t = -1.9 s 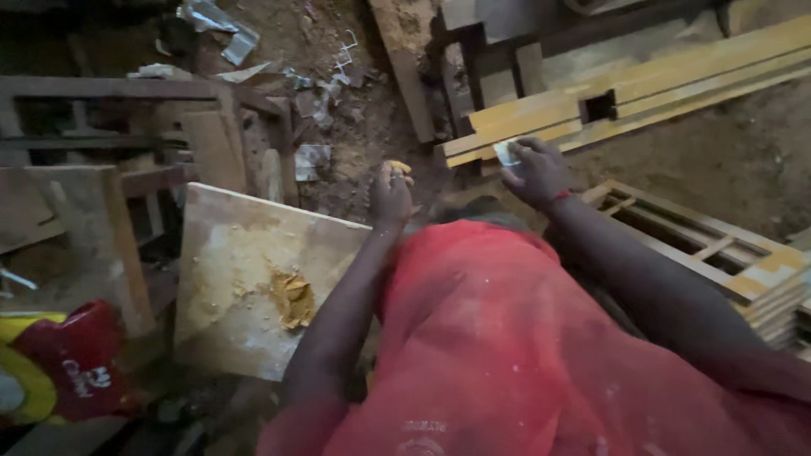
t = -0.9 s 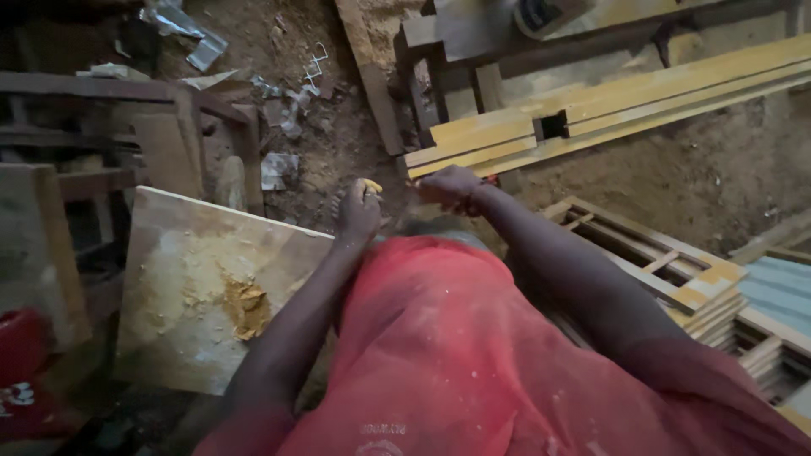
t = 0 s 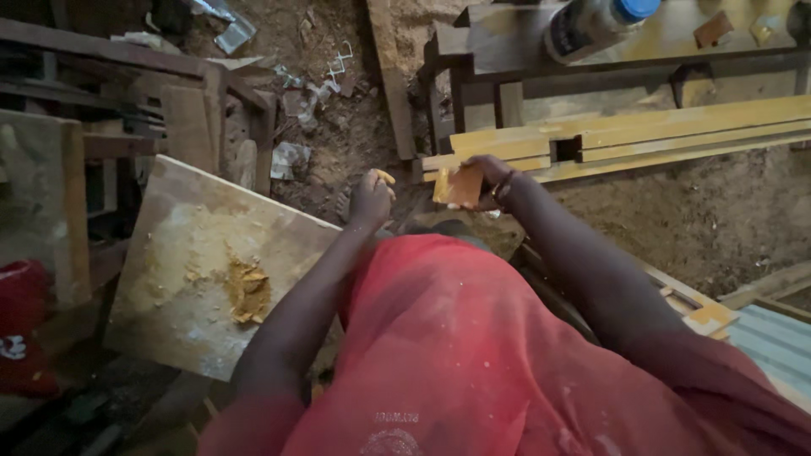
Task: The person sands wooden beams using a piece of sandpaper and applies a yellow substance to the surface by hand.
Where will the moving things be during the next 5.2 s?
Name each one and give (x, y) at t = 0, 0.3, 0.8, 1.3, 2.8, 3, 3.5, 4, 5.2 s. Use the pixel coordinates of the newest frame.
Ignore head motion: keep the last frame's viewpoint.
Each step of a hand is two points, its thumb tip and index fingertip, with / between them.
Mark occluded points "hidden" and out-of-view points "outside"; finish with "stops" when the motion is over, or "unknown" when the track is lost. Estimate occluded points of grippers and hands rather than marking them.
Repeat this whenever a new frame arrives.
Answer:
small flat putty scraper: (459, 186) (485, 192) (544, 177) (490, 135) (421, 141) (417, 145) (446, 159) (433, 162) (555, 219)
left hand: (380, 183)/(390, 182) (402, 167)/(403, 161) (454, 149)/(447, 146) (377, 181)/(380, 188) (391, 235)/(401, 239) (391, 235)/(400, 238) (389, 221)/(397, 228) (395, 209)/(404, 221) (443, 164)/(443, 159)
right hand: (465, 162)/(454, 175) (503, 169)/(475, 178) (564, 158)/(533, 156) (513, 144)/(498, 130) (450, 154)/(434, 161) (443, 156)/(429, 164) (457, 170)/(442, 166) (456, 182)/(439, 178) (560, 231)/(552, 219)

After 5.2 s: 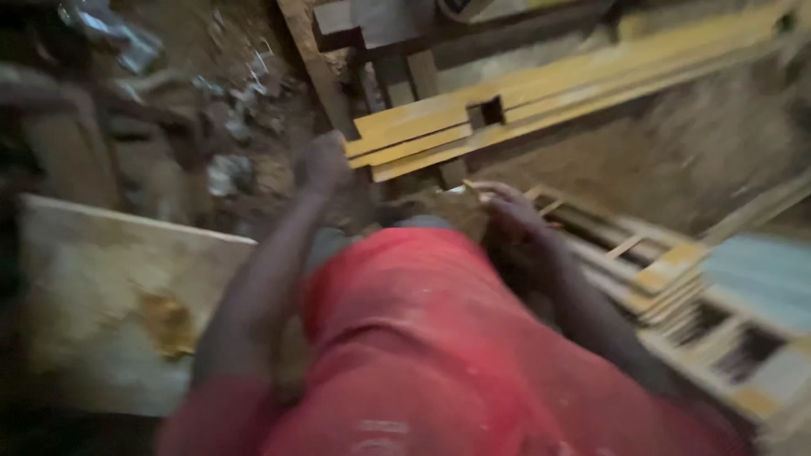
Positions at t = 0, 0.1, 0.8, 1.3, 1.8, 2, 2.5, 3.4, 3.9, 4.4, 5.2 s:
small flat putty scraper: (476, 190) (485, 206) (474, 181) (436, 163) (447, 155) (441, 153) (412, 154) (402, 184) (452, 225) (485, 202) (577, 235)
left hand: (341, 154)/(341, 149) (352, 155)/(349, 149) (387, 167)/(386, 164) (387, 174)/(387, 177) (372, 171)/(369, 171) (365, 174)/(365, 176) (346, 164)/(347, 165) (383, 138)/(392, 134) (393, 154)/(389, 149) (403, 167)/(388, 171) (561, 214)/(563, 213)
right hand: (483, 202)/(475, 191) (488, 216)/(480, 205) (468, 195)/(466, 177) (431, 187)/(437, 162) (438, 167)/(444, 160) (436, 154)/(438, 165) (403, 169)/(408, 155) (399, 187)/(404, 189) (453, 228)/(449, 229) (493, 204)/(483, 199) (580, 236)/(572, 235)

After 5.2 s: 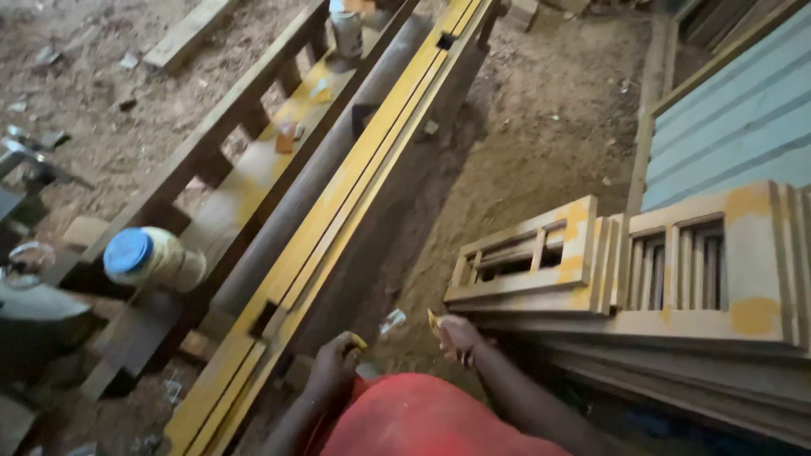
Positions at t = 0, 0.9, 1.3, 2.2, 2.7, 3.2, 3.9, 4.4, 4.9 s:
small flat putty scraper: (435, 322) (478, 191) (486, 159) (523, 105) (524, 73) (516, 43) (508, 32) (514, 42) (516, 38)
long yellow-coated notched wooden beam: (355, 184) (355, 184) (355, 184) (355, 184) (355, 184) (431, 59) (434, 69) (424, 60) (441, 47)
left hand: (358, 353)/(361, 349) (400, 187)/(397, 196) (411, 143)/(407, 151) (437, 68)/(439, 74) (398, 71)/(396, 80) (408, 61)/(405, 83) (404, 67)/(403, 84) (413, 51)/(405, 68) (446, 44)/(420, 39)
right hand: (436, 321)/(432, 325) (475, 188)/(474, 191) (482, 155)/(482, 158) (522, 102)/(520, 107) (521, 71)/(522, 75) (511, 41)/(512, 46) (507, 28)/(511, 35) (506, 40)/(509, 48) (510, 36)/(511, 43)

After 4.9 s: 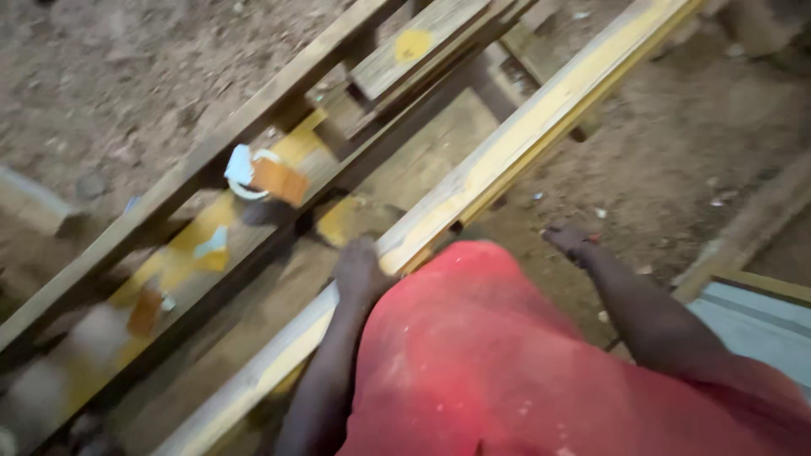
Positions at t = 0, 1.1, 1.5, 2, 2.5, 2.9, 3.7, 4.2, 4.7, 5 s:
small flat putty scraper: (547, 232) (624, 175) (666, 51) (598, 151) (651, 58) (588, 118) (569, 151) (624, 102) (582, 158) (566, 130)
long yellow-coated notched wooden beam: (412, 238) (476, 188) (500, 167) (503, 168) (514, 167) stops
left hand: (402, 275)/(369, 246) (491, 224)/(476, 182) (553, 155)/(536, 116) (552, 154)/(534, 120) (541, 155)/(525, 123) (536, 153)/(522, 123) (530, 153)/(520, 125) (525, 152)/(512, 126) (528, 157)/(517, 130) (501, 157)/(493, 128)
right hand: (537, 231)/(540, 226) (656, 172)/(626, 155) (658, 71)/(676, 40) (598, 157)/(607, 141) (655, 57)/(657, 56) (587, 121)/(593, 125) (584, 182)/(572, 152) (645, 117)/(623, 108) (570, 176)/(586, 157) (558, 130)/(573, 138)

